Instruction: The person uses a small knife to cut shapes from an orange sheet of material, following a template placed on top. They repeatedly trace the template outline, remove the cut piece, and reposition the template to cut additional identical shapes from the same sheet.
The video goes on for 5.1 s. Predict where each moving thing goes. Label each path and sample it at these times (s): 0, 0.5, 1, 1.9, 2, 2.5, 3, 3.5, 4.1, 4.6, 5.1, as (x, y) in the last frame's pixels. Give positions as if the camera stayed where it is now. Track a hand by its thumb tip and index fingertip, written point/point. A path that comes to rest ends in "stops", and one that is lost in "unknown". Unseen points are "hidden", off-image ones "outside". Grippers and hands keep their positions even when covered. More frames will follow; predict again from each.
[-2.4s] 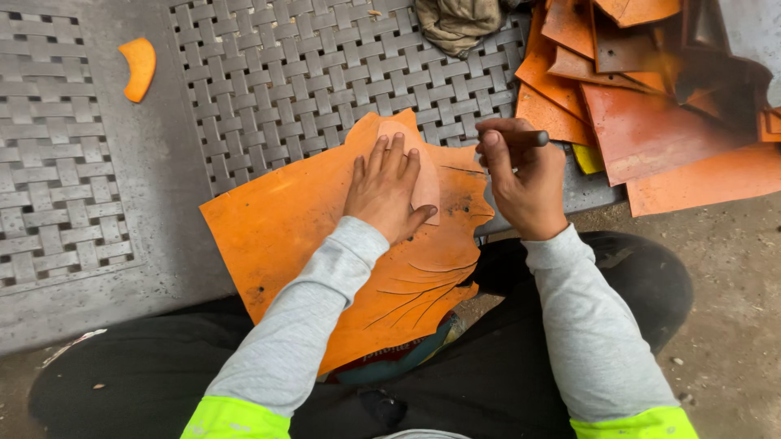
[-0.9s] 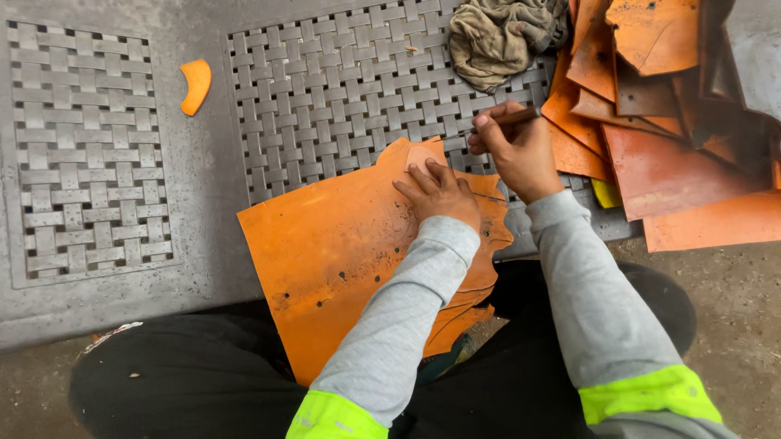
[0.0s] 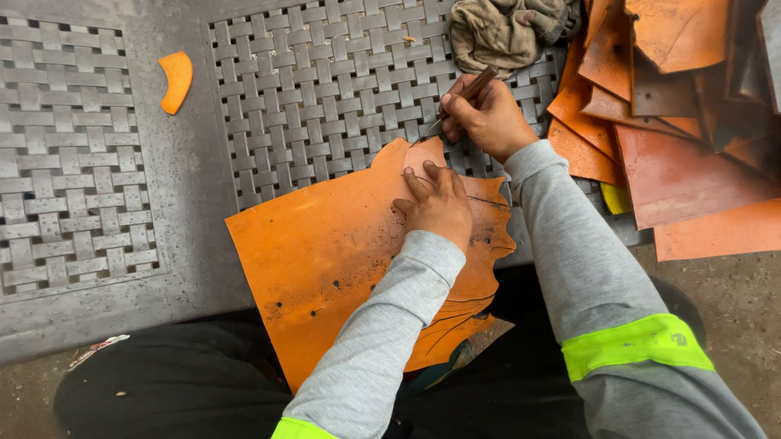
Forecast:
salmon-orange curved template: (437, 185) (438, 184) (444, 188) (450, 193) (450, 195) (460, 197) (456, 195) (455, 195) (456, 196) (446, 183) (446, 182)
thin knife with brown handle: (461, 98) (461, 96) (456, 105) (513, 179) (517, 196) (526, 290) (459, 298) (439, 279) (482, 288) (617, 210) (414, 103)
left hand: (447, 216)/(443, 171) (448, 209)/(441, 176) (445, 205)/(440, 171) (450, 231)/(447, 173) (447, 230)/(446, 176) (452, 219)/(454, 178) (452, 214)/(456, 166) (453, 214)/(459, 164) (450, 200)/(455, 162) (466, 196)/(454, 166) (482, 204)/(459, 167)
right hand: (445, 97)/(447, 108) (444, 96)/(446, 106) (435, 111)/(446, 117) (492, 173)/(506, 184) (497, 189)/(511, 202) (502, 277)/(510, 294) (450, 289)/(456, 276) (432, 271)/(441, 252) (472, 285)/(476, 283) (568, 206)/(569, 200) (398, 110)/(415, 117)

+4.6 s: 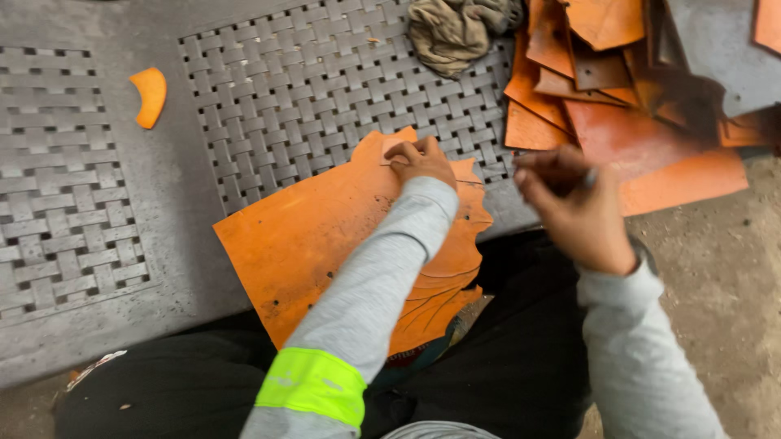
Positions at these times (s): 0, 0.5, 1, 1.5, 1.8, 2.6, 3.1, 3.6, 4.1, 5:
salmon-orange curved template: (415, 173) (409, 171) (410, 171) (409, 173) (405, 170) (415, 172) (413, 175) (408, 171) (413, 174) (284, 239)
thin knife with brown handle: (561, 174) (375, 99) (374, 104) (372, 107) (458, 67) (424, 148) (419, 162) (405, 196) (449, 140) (527, 160)
left hand: (435, 183)/(421, 157) (450, 189)/(426, 157) (447, 183)/(426, 155) (442, 186)/(417, 155) (430, 170)/(410, 156) (425, 222)/(375, 135) (425, 225)/(386, 143) (419, 218)/(390, 152) (424, 222)/(390, 151) (288, 271)/(269, 243)
right hand: (520, 176)/(521, 171) (360, 107)/(377, 112) (362, 115)/(376, 120) (365, 115)/(372, 111) (438, 72)/(439, 83) (408, 154)/(405, 147) (404, 167)/(407, 162) (401, 196)/(404, 183) (426, 129)/(443, 147) (513, 151)/(510, 147)

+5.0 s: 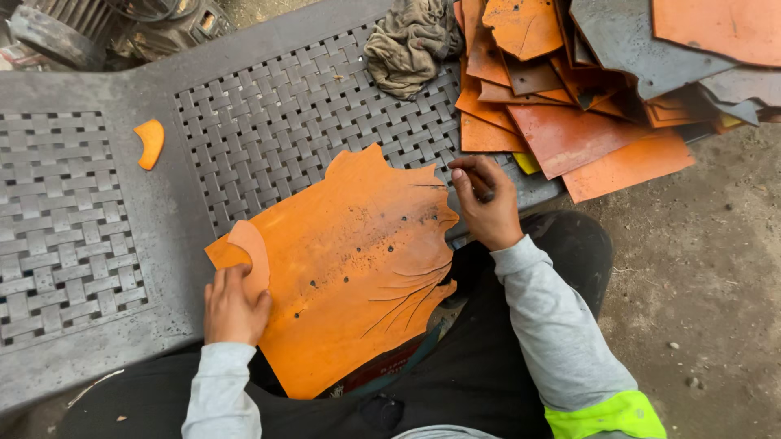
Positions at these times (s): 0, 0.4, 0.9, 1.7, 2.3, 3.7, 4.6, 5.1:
large orange sheet with jagged edge: (342, 266) (342, 266) (342, 266) (342, 266) (342, 266) (347, 247) (294, 259) (296, 206)
salmon-orange curved template: (255, 262) (259, 270) (259, 270) (242, 266) (270, 291) (311, 282) (446, 121) (422, 143)
thin knife with brown handle: (471, 178) (465, 187) (477, 172) (473, 174) (356, 241) (323, 257) (486, 140) (469, 142)
left hand: (266, 292)/(247, 266) (355, 257)/(314, 213) (436, 239)/(406, 187) (270, 295)/(234, 275) (268, 296)/(254, 294) (286, 328)/(268, 309) (215, 331)/(257, 307) (349, 334)/(347, 323)
right hand: (456, 171)/(455, 167) (457, 164)/(453, 163) (461, 150)/(454, 148) (449, 159)/(442, 160) (341, 261)/(329, 250) (340, 283)/(317, 269) (457, 141)/(468, 128) (440, 150)/(444, 139)

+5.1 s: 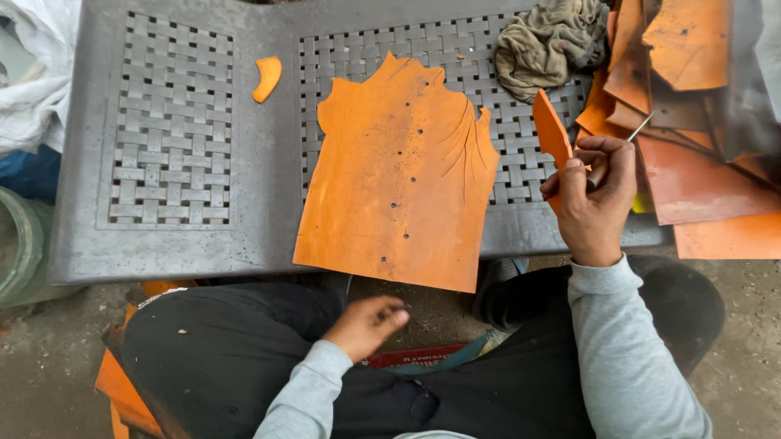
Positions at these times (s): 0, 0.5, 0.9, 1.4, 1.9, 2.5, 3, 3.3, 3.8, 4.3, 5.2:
salmon-orange curved template: (558, 146) (521, 171) (490, 193) (504, 181) (494, 182) (453, 224) (458, 226) (456, 225) stops
thin knife with brown handle: (613, 159) (564, 179) (517, 198) (536, 184) (526, 183) (496, 214) (495, 234) (488, 229) (484, 226) stops
left hand: (406, 317)/(401, 305) (323, 266)/(292, 244) (330, 271)/(315, 261) (344, 281)/(333, 281) (345, 281)/(335, 283) (356, 258)/(350, 247) (405, 218)/(421, 195) (407, 226)/(430, 204) (409, 226)/(429, 197) (409, 228)/(430, 195) (402, 224)/(430, 197)
right hand: (574, 159)/(583, 148) (540, 166)/(541, 160) (508, 193)/(512, 184) (522, 178)/(524, 173) (511, 177)/(512, 172) (468, 229)/(474, 220) (479, 289)/(470, 246) (477, 283)/(468, 246) (468, 280)/(465, 243) stops

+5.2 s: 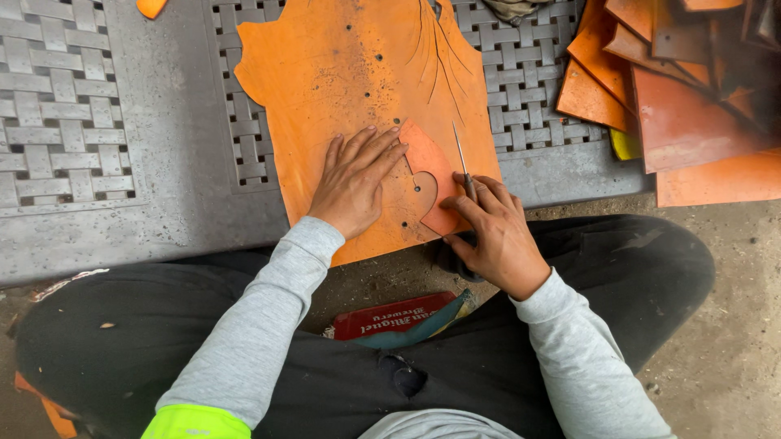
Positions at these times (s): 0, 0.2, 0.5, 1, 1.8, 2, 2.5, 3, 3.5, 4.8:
thin knife with brown handle: (467, 179) (468, 179) (466, 180) (471, 180) (469, 180) (470, 179) (469, 178) (470, 175) (491, 110) (456, 103)
left hand: (370, 179)/(402, 146) (372, 179)/(402, 145) (371, 180)/(402, 145) (373, 182)/(404, 146) (377, 178)/(401, 136) (362, 151)/(374, 111) (373, 157)/(385, 128) (436, 213)/(429, 157) (430, 224)/(421, 170) (430, 225)/(423, 150)
right hand: (450, 239)/(447, 203) (450, 240)/(448, 203) (449, 242)/(447, 203) (454, 242)/(448, 204) (450, 239)/(448, 203) (452, 239)/(448, 203) (451, 238)/(450, 199) (452, 236)/(450, 192) (480, 105)/(470, 105) (437, 91)/(461, 107)

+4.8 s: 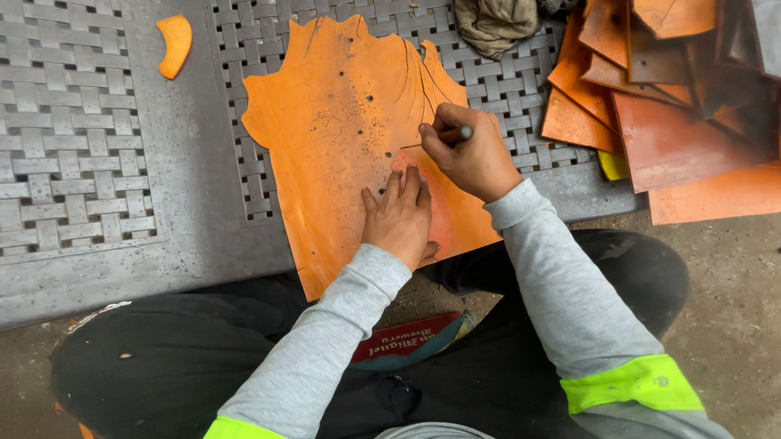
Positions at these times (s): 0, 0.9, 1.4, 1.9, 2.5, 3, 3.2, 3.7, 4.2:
thin knife with brown handle: (444, 138) (492, 217) (473, 304) (461, 309) (459, 305) (468, 308) (529, 294) (407, 130) (374, 151)
left hand: (430, 251)/(419, 180) (434, 250)/(422, 186) (435, 249)/(424, 184) (428, 244)/(426, 181) (427, 240)/(428, 179) (432, 214)/(430, 185) (440, 206)/(432, 185) (461, 202)/(433, 171) (462, 233)/(445, 193)
right hand: (426, 128)/(449, 142) (473, 203)/(493, 218) (460, 285)/(473, 306) (447, 303)/(448, 289) (441, 295)/(443, 284) (458, 304)/(464, 300) (512, 290)/(513, 284) (395, 148)/(410, 144) (367, 167)/(378, 159)

